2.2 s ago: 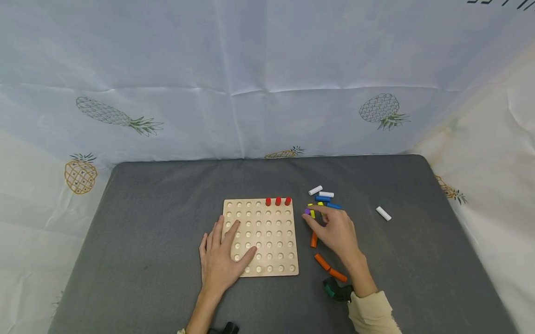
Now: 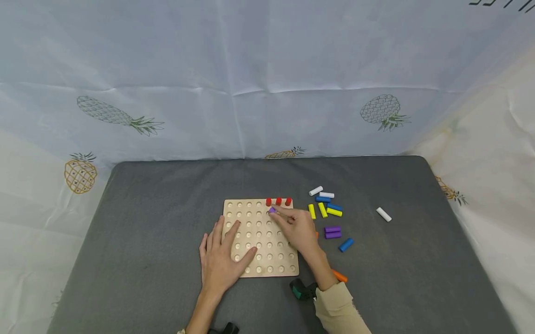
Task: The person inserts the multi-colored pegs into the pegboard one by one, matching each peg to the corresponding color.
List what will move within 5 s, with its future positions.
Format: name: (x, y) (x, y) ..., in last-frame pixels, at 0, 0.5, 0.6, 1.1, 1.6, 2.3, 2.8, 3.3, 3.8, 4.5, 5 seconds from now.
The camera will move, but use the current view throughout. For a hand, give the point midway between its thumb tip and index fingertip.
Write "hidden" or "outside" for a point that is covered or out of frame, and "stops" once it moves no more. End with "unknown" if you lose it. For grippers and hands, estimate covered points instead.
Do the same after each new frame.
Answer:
right hand: (270, 212) (267, 213) (267, 213) (265, 213) (265, 213) (270, 213) (280, 217) (290, 220) (302, 224) (320, 232) (326, 233)

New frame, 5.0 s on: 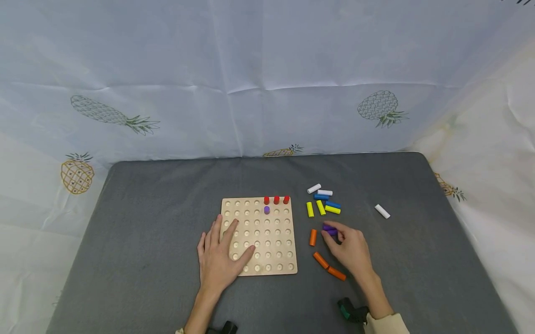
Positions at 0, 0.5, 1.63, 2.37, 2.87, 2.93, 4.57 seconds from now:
purple peg: (329, 228) (330, 228) (324, 228) (320, 221) (317, 217) (317, 216) (288, 207)
right hand: (324, 231) (326, 232) (318, 230) (317, 223) (314, 220) (314, 219) (286, 211)

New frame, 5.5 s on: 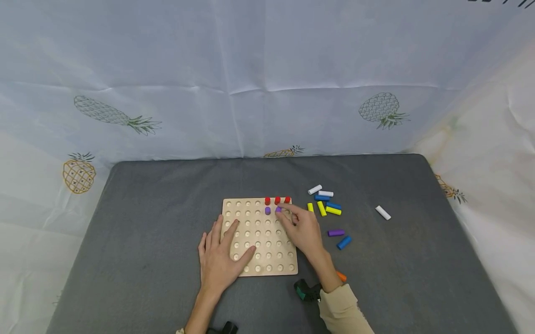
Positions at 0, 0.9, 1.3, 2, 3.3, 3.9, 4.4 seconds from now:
right hand: (277, 212) (277, 212) (282, 216) (308, 228) (330, 238) stops

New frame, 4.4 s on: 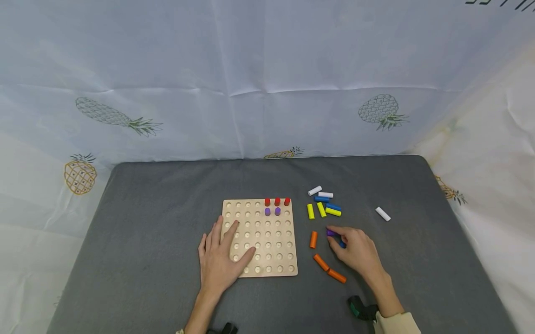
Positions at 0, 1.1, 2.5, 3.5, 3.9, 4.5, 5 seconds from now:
purple peg: (333, 234) (333, 231) (323, 222) (302, 213) (292, 212) stops
right hand: (329, 237) (329, 236) (321, 227) (299, 217) (290, 215) stops

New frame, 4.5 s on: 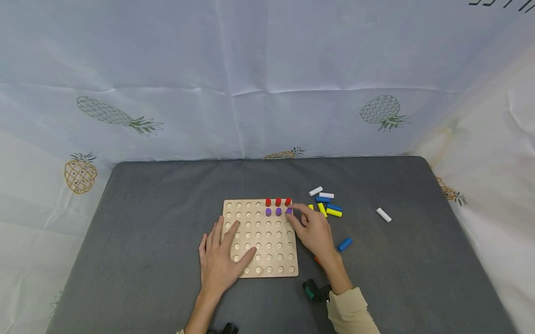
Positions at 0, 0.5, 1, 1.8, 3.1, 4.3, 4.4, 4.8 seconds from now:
right hand: (287, 215) (287, 215) (289, 214) (303, 209) (309, 212) (307, 211) (307, 211) (302, 214)

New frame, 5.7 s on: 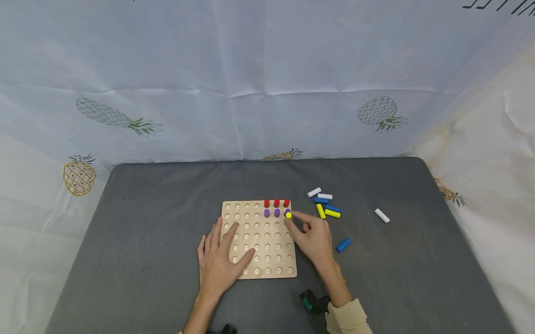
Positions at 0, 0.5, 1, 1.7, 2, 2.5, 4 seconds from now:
yellow peg: (288, 215) (278, 218) (269, 221) stops
right hand: (288, 219) (275, 221) (267, 224) (265, 226) (265, 225) (268, 224) (319, 208)

